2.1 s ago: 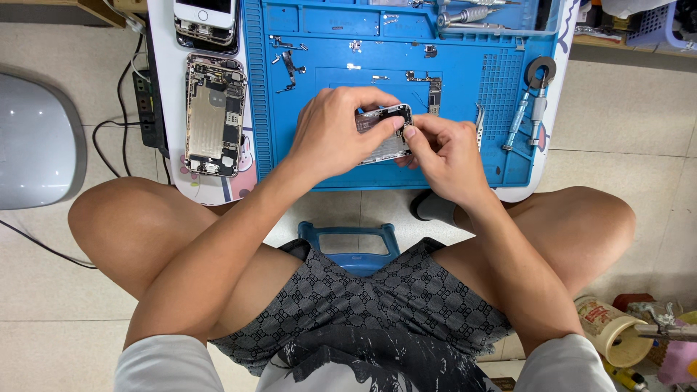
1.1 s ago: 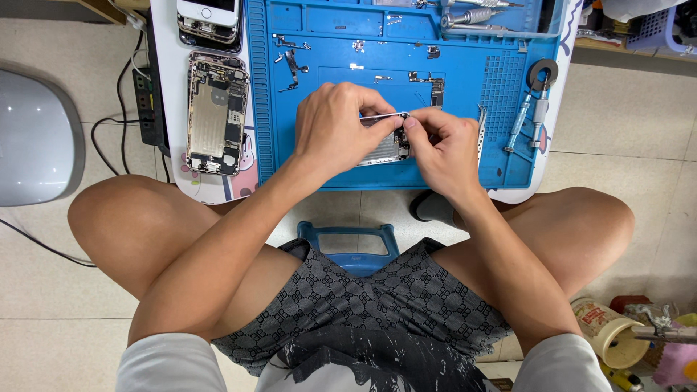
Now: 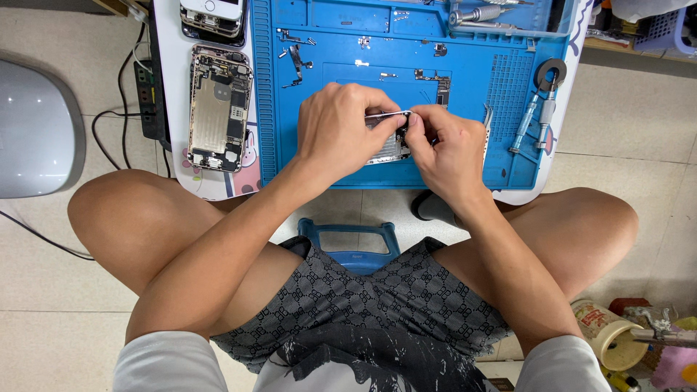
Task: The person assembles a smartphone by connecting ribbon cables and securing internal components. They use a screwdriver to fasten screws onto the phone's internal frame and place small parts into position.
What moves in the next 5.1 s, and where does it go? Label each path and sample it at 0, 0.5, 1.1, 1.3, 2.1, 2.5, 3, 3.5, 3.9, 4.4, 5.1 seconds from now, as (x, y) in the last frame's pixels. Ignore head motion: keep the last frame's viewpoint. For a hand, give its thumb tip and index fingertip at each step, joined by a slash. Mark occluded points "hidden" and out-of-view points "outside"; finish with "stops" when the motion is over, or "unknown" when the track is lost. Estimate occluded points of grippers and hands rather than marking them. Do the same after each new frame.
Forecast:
silver phone rear housing: (368, 139) (366, 132) (365, 114) stops
light blue precision screwdriver: (525, 123) (525, 123) (525, 123) (525, 123) (525, 123) (525, 123) (525, 123) (526, 119) (550, 114) (548, 122) (503, 126)
left hand: (392, 119)/(394, 114) (401, 109)/(395, 103) (368, 141)/(374, 107) (360, 135)/(371, 99) (375, 133)/(370, 112) (379, 130)/(370, 111) (382, 132)/(373, 138) (381, 137)/(370, 142) (386, 148)/(380, 164) (376, 151)/(374, 169) (393, 150)/(392, 154)
right hand: (419, 111)/(405, 117) (409, 117)/(400, 113) (411, 103)/(406, 102) (413, 104)/(405, 103) (407, 104)/(409, 105) (490, 80)/(485, 81) (551, 120)/(552, 123) (520, 123)/(526, 130) (548, 119)/(555, 117) (560, 110)/(556, 113) (491, 116)/(494, 119)

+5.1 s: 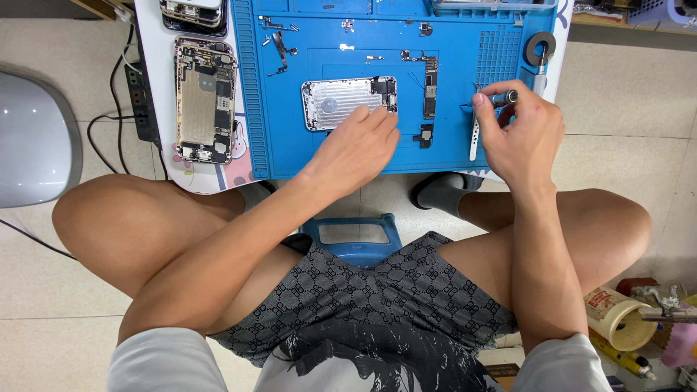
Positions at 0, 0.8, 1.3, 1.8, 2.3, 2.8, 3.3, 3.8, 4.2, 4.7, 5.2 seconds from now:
light blue precision screwdriver: (492, 100) (490, 105) (475, 97) (481, 93) (480, 93) (481, 92) (493, 78) (432, 91) (426, 91) (425, 91) (418, 81)
left hand: (385, 135)/(384, 139) (397, 95)/(414, 99) (392, 89)/(411, 92) (396, 88)/(413, 94) (397, 90)/(413, 95) (396, 90)/(413, 95) (392, 102)/(390, 102) (397, 143)/(386, 103) stops
right hand: (481, 94)/(485, 97) (474, 98)/(471, 96) (455, 87)/(456, 90) (460, 83)/(458, 89) (459, 83)/(459, 89) (458, 81)/(458, 87) (487, 62)/(469, 76) (415, 82)/(419, 91) (411, 84)/(417, 94) (406, 83)/(414, 92) (396, 86)/(419, 56)

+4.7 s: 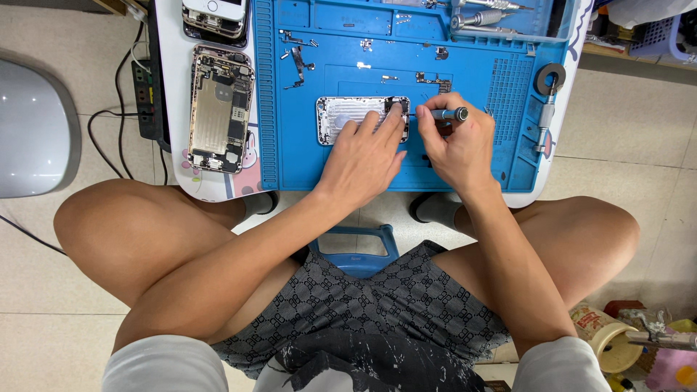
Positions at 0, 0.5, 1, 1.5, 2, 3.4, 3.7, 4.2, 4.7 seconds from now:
light blue precision screwdriver: (440, 114) (435, 105) (426, 110) (417, 114) (416, 113) (415, 116) (413, 114) (413, 115) (486, 107)
right hand: (421, 104)/(428, 113) (410, 106)/(437, 80) (428, 96)/(424, 95) (421, 106)/(420, 95) (427, 102)/(432, 108) (426, 107)/(427, 102) (419, 103)/(421, 94) (426, 94)/(429, 91) (464, 91)/(467, 77)

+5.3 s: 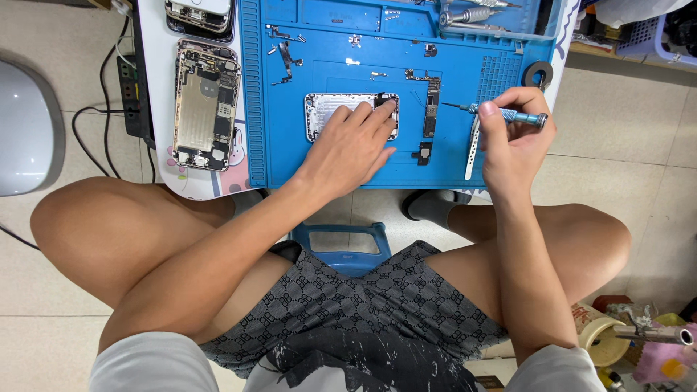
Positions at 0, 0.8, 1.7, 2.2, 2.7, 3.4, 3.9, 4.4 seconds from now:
light blue precision screwdriver: (503, 113) (449, 130) (434, 130) (434, 126) (429, 110) (448, 110) (444, 121) (445, 122)
left hand: (393, 147)/(390, 124) (381, 150)/(385, 124) (385, 153)/(384, 126) (384, 149)/(388, 125) (382, 143)/(391, 123) (387, 147)/(391, 125) (367, 144)/(366, 151) (371, 150)/(364, 163)
right hand: (488, 98)/(493, 104) (425, 121)/(423, 124) (415, 122)/(413, 124) (413, 117)/(408, 121) (413, 110)/(416, 117) (424, 100)/(420, 116) (417, 116)/(415, 122) (418, 119)/(415, 121)

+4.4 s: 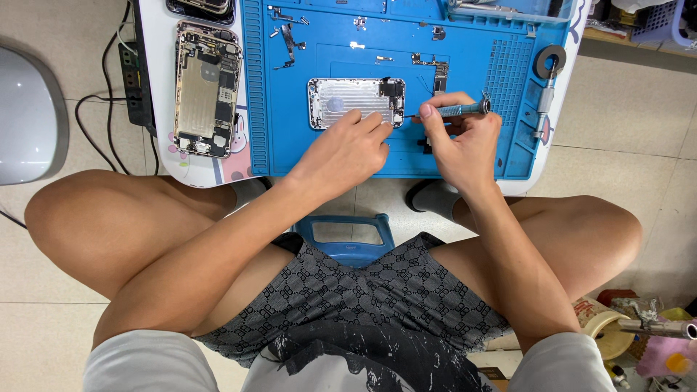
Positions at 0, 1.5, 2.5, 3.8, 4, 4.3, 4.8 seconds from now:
light blue precision screwdriver: (454, 110) (481, 99) (466, 97) (478, 95) (484, 96) (497, 101) (494, 103)
left hand: (377, 138)/(370, 153) (383, 78)/(401, 84) (391, 85)/(408, 86) (411, 93)/(415, 84) (417, 98)/(422, 87) (421, 106)/(427, 100) (419, 104)/(428, 101)
right hand: (426, 106)/(422, 108) (451, 87)/(445, 87) (431, 88)/(433, 83) (438, 87)/(437, 85) (450, 90)/(447, 89) (474, 92)/(463, 95) (464, 98)/(456, 99)

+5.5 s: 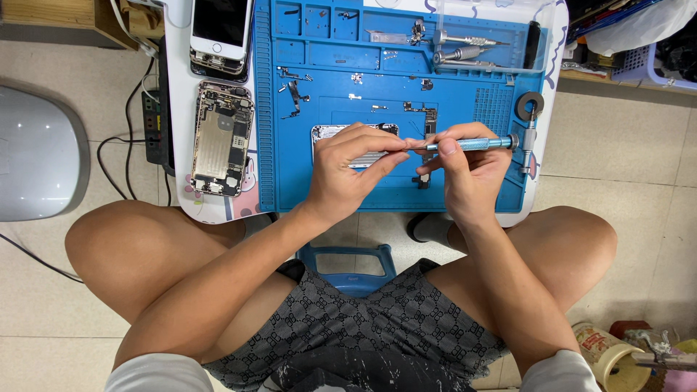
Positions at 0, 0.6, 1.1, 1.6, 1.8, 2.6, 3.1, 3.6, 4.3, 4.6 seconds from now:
light blue precision screwdriver: (470, 145) (463, 139) (432, 153) (427, 155) (426, 156) (416, 140) (418, 142) (409, 148) stops
left hand: (406, 151)/(409, 145) (385, 162)/(384, 158) (393, 182)/(386, 153) stops
right hand: (443, 140)/(439, 140) (430, 131)/(432, 132) (410, 147)/(409, 147) (406, 149)/(405, 149) (404, 149)/(403, 149) (396, 142)/(396, 134) (409, 134)/(413, 131) (409, 139)/(405, 133) (409, 145)/(408, 137) (408, 149)/(412, 142)

